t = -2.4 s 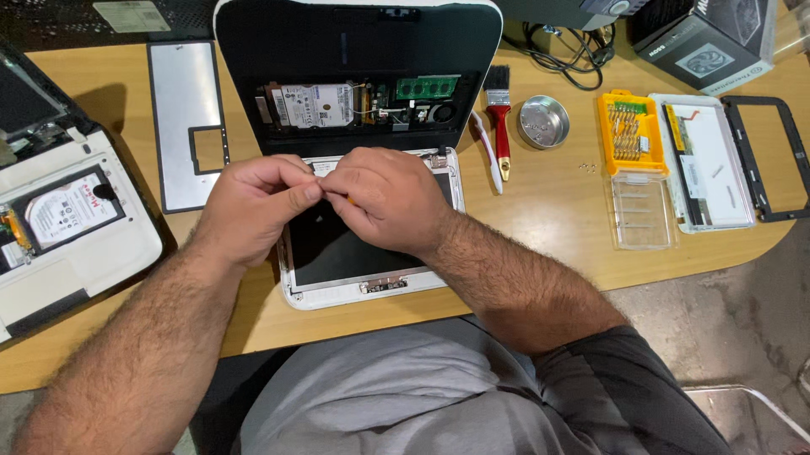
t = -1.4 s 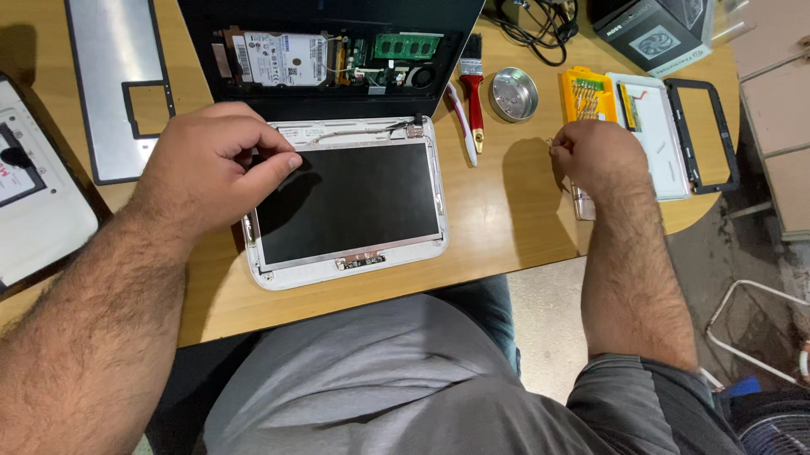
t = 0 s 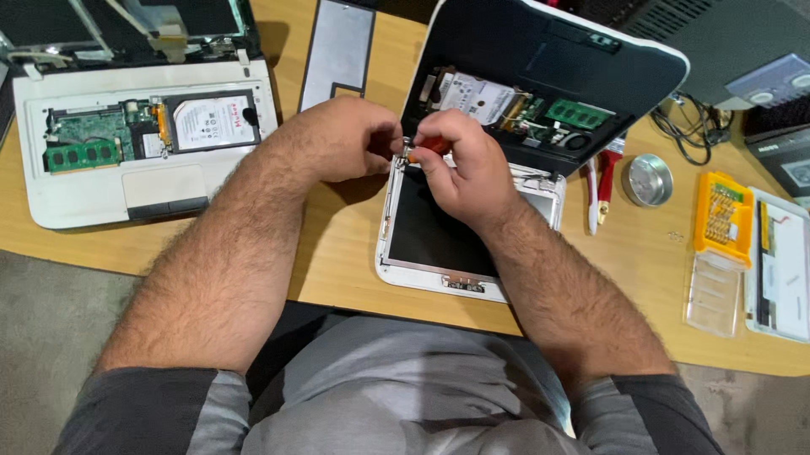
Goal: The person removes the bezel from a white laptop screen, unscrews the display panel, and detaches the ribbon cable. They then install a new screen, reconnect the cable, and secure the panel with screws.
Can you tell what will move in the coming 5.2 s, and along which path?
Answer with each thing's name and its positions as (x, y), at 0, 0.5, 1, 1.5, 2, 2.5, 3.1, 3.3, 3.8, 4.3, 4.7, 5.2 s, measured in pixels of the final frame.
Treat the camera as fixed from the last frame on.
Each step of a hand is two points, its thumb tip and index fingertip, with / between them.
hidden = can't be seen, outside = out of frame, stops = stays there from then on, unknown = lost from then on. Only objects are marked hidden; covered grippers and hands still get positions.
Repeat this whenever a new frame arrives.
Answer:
orange-handled screwdriver: (429, 147) (426, 143) (411, 153) (419, 149) (421, 148) (422, 147) (422, 146) (425, 153) (425, 149) (424, 152) (423, 152) (427, 147)
left hand: (388, 171)/(394, 154) (388, 166)/(393, 153) (389, 168)/(396, 153) (403, 169)/(398, 153) (403, 175)/(389, 156) (409, 166)/(404, 153) (413, 161)/(411, 150) (423, 167)/(402, 147) (410, 165)/(411, 153) (416, 164)/(409, 155) (415, 167)/(410, 153) (410, 168)/(399, 149)
right hand: (413, 146)/(423, 126) (409, 146)/(417, 129) (415, 155)/(398, 131) (424, 141)/(409, 131) (413, 160)/(402, 138) (429, 143)/(408, 126) (431, 143)/(416, 124) (414, 160)/(412, 134) (421, 158)/(416, 125) (429, 149)/(412, 131) (427, 150)/(412, 130) (411, 154)/(412, 122)

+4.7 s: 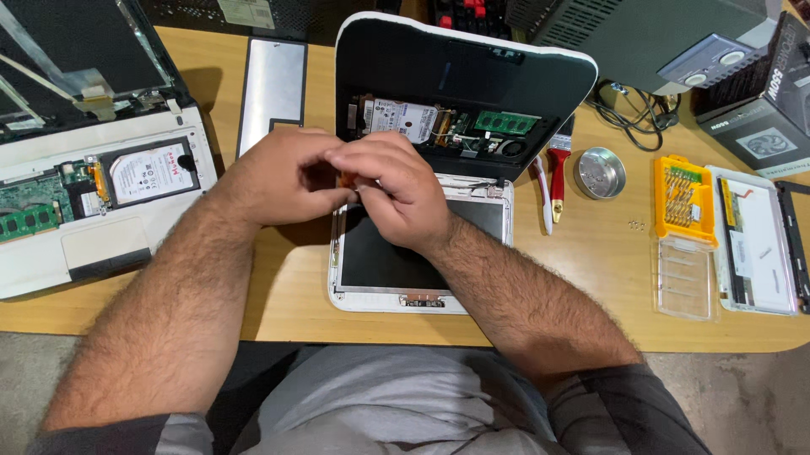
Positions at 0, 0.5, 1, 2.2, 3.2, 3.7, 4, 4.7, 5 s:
orange-handled screwdriver: (348, 179) (353, 174) (355, 172) (350, 180) (373, 189) (370, 192) (368, 194) (679, 229) (649, 231)
left hand: (353, 193)/(345, 180) (350, 193)/(336, 177) (329, 193)/(337, 177) (334, 194)/(340, 180) (353, 182)/(343, 176) (353, 182)/(347, 174) (351, 180)/(348, 175) (369, 191)/(370, 185) (372, 193)/(373, 187)
right hand: (353, 176)/(331, 160) (339, 183)/(332, 153) (370, 166)/(347, 150) (348, 178)/(341, 159) (354, 175)/(352, 170) (358, 171)/(357, 168) (363, 178)/(378, 181) (661, 227)/(657, 221) (641, 232)/(639, 234)

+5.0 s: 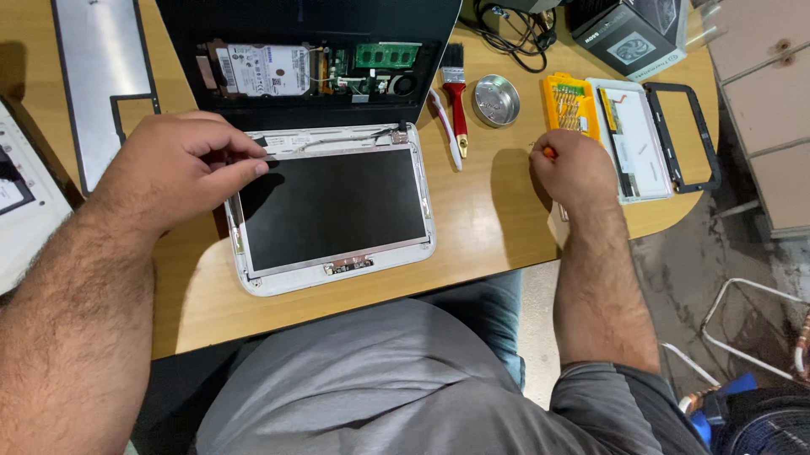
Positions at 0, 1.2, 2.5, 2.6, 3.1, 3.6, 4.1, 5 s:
orange-handled screwdriver: (548, 152) (448, 238) (442, 253) (443, 251) (442, 249) hidden hidden hidden
left hand: (262, 167)/(262, 160) (255, 196)/(255, 152) (328, 202)/(303, 161) (328, 201)/(303, 160) (324, 196)/(294, 157) (331, 198)/(292, 161) (318, 192)/(296, 161) (303, 169)/(299, 153)
right hand: (541, 154)/(540, 157) (428, 242)/(426, 222) (424, 250)/(425, 237) (425, 250)/(425, 235) (424, 250)/(422, 230) (415, 245)/(417, 235) (417, 238)/(415, 225) (434, 253)/(448, 251)

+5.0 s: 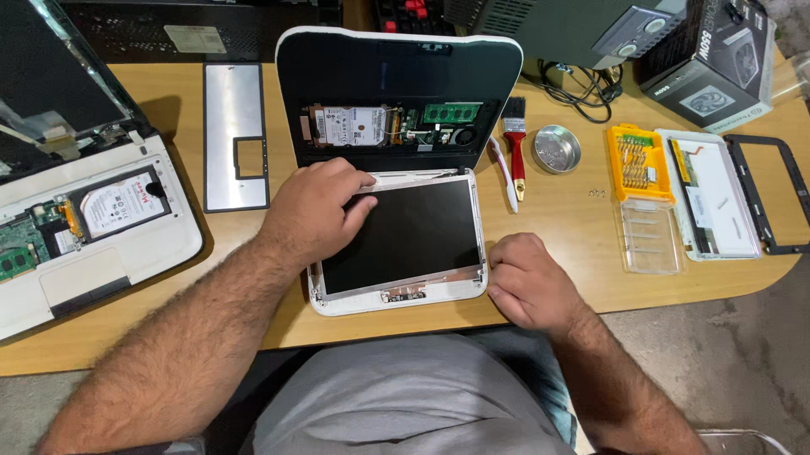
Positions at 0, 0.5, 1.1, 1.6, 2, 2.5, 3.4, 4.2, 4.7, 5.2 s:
LCD panel with plain white back: (397, 234) (396, 225) (406, 232) (421, 222) (427, 206) (427, 198) (777, 212) outside (765, 226) outside
laptop display cable: (424, 174) (424, 174) (424, 174) (424, 174) (424, 174) (426, 178) (429, 184) (433, 190) stops
left hand: (371, 200)/(369, 187) (352, 179)/(362, 177) (360, 180)/(369, 172) (383, 177)/(401, 165) (397, 188)/(403, 166) (397, 181)/(406, 171) (395, 204)/(406, 200) (397, 204)/(401, 202) (396, 207)/(402, 205) (389, 208)/(394, 207)
right hand: (483, 287)/(497, 287) (446, 277)/(443, 247) (462, 255)/(444, 236) (503, 246)/(477, 222) (518, 239)/(494, 222) (503, 234)/(495, 223) (778, 281)/(791, 263) outside (782, 290)/(800, 270) outside

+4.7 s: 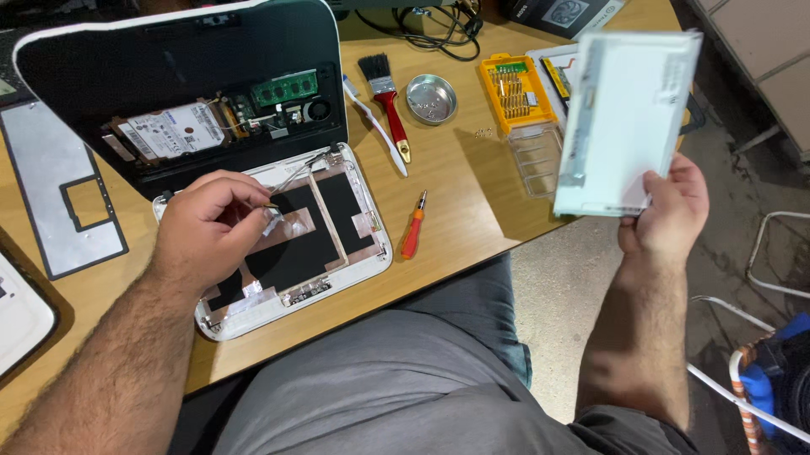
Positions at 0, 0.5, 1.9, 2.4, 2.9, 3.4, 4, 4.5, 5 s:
LCD panel with plain white back: (626, 124) (733, 99) (645, 81) stops
LCD panel with yellow strip and orange ribbon: (558, 78) (558, 78) (558, 78) (639, 67) (744, 42) (339, 427) (383, 360) (383, 163) (365, 170)
left hand: (263, 210)/(268, 206) (258, 213)/(262, 211) (250, 221)/(251, 219) (259, 229)/(263, 226) (269, 216)/(276, 213) (271, 215)/(277, 210) (268, 210)/(277, 198) (257, 197)/(262, 180) (285, 185)/(289, 180)
right hand: (652, 179)/(662, 156) (771, 151)/(795, 124) (574, 146)/(629, 104) (638, 124)/(635, 127) (713, 137)/(713, 139) (433, 399)/(367, 358) (476, 343)/(438, 339) (413, 231)/(381, 211) (397, 238)/(372, 216)

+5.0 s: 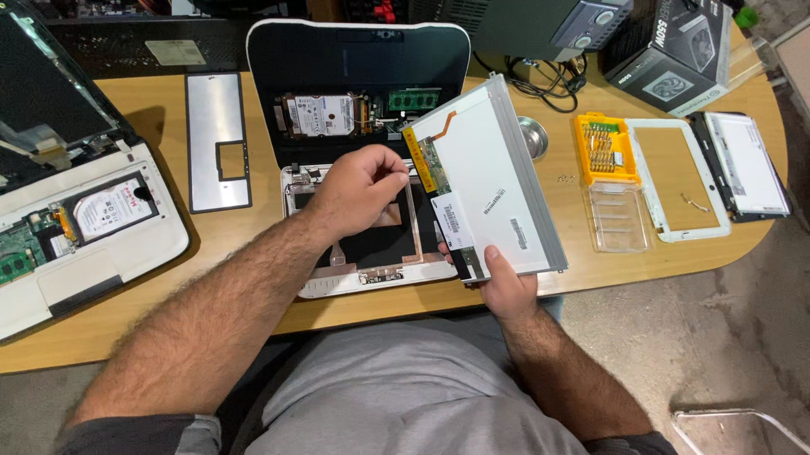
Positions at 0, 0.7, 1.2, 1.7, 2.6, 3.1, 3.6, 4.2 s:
LCD panel with yellow strip and orange ribbon: (486, 181) (479, 201) (513, 201) (501, 195) stops
left hand: (401, 180)/(404, 177) (410, 190)/(405, 176) (412, 191)/(407, 179) (414, 191)/(405, 182) (418, 188)/(405, 180) (422, 196)/(410, 184) (409, 195)/(402, 185) (419, 194)/(407, 182)
right hand: (487, 248)/(468, 224) (476, 255)/(454, 243) (485, 272)/(468, 247) (478, 277)/(457, 246) (476, 276)/(452, 245) (478, 279)/(463, 244) (465, 285)/(445, 264) (461, 288)/(443, 261)

